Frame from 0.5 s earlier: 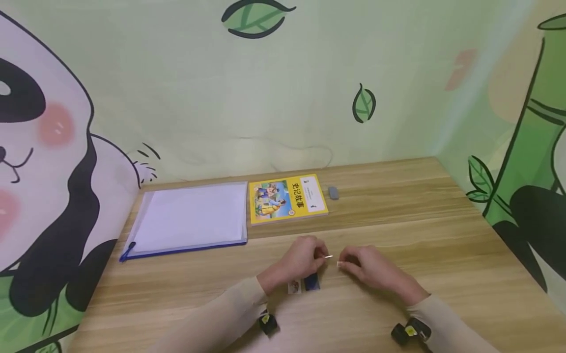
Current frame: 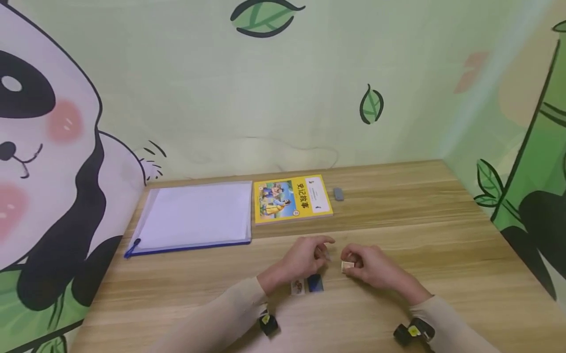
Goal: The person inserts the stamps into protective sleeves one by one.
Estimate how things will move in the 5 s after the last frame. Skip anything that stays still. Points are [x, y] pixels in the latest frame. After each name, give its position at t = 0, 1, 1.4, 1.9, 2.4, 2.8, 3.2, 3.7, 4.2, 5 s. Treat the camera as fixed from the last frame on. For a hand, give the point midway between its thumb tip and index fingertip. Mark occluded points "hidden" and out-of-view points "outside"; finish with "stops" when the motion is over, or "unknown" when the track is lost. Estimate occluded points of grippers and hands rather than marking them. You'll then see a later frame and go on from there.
white-bordered tan stamp: [348, 267] [341, 257] [339, 254] [336, 248] [335, 243] [334, 240] [331, 239] [327, 237] [324, 233] [321, 230]
small clear plastic sleeve: [330, 254] [324, 255] [323, 256] [320, 252] [317, 247] [317, 243] [318, 242] [316, 240] [314, 238] [312, 236]
left hand: [323, 245] [318, 249] [317, 249] [313, 244] [312, 239] [312, 235] [312, 235] [308, 232] stops
right hand: [335, 259] [332, 253] [329, 249] [327, 244] [325, 237] [324, 235] [321, 235] [318, 233] [317, 228] [315, 227]

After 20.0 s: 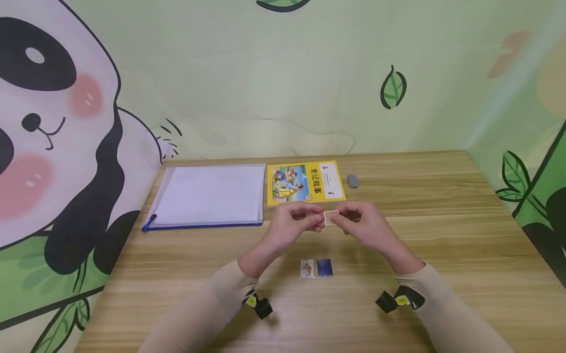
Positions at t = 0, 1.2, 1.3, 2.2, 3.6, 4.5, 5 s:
white-bordered tan stamp: [332, 218] [336, 210] [336, 210] [338, 209] stops
small clear plastic sleeve: [323, 220] [324, 212] [324, 212] [314, 220] [322, 208] stops
left hand: [316, 212] [314, 208] [314, 208] [315, 204] stops
right hand: [324, 215] [330, 211] [330, 211] [332, 210] [332, 206] stops

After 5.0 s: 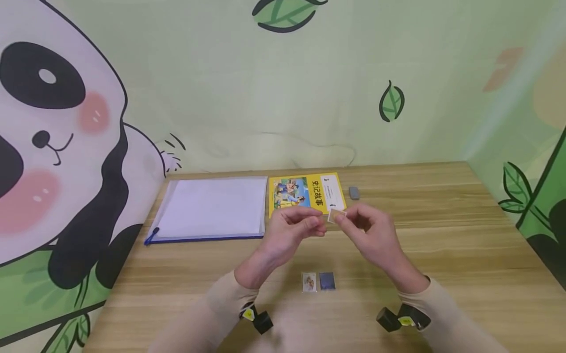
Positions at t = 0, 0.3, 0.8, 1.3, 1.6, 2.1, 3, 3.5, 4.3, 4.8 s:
left hand: [314, 213] [316, 215] [317, 215] [319, 215] [318, 215] [318, 217] [320, 220] stops
right hand: [330, 217] [330, 218] [329, 220] [330, 218] [328, 220] [329, 223] [331, 224] stops

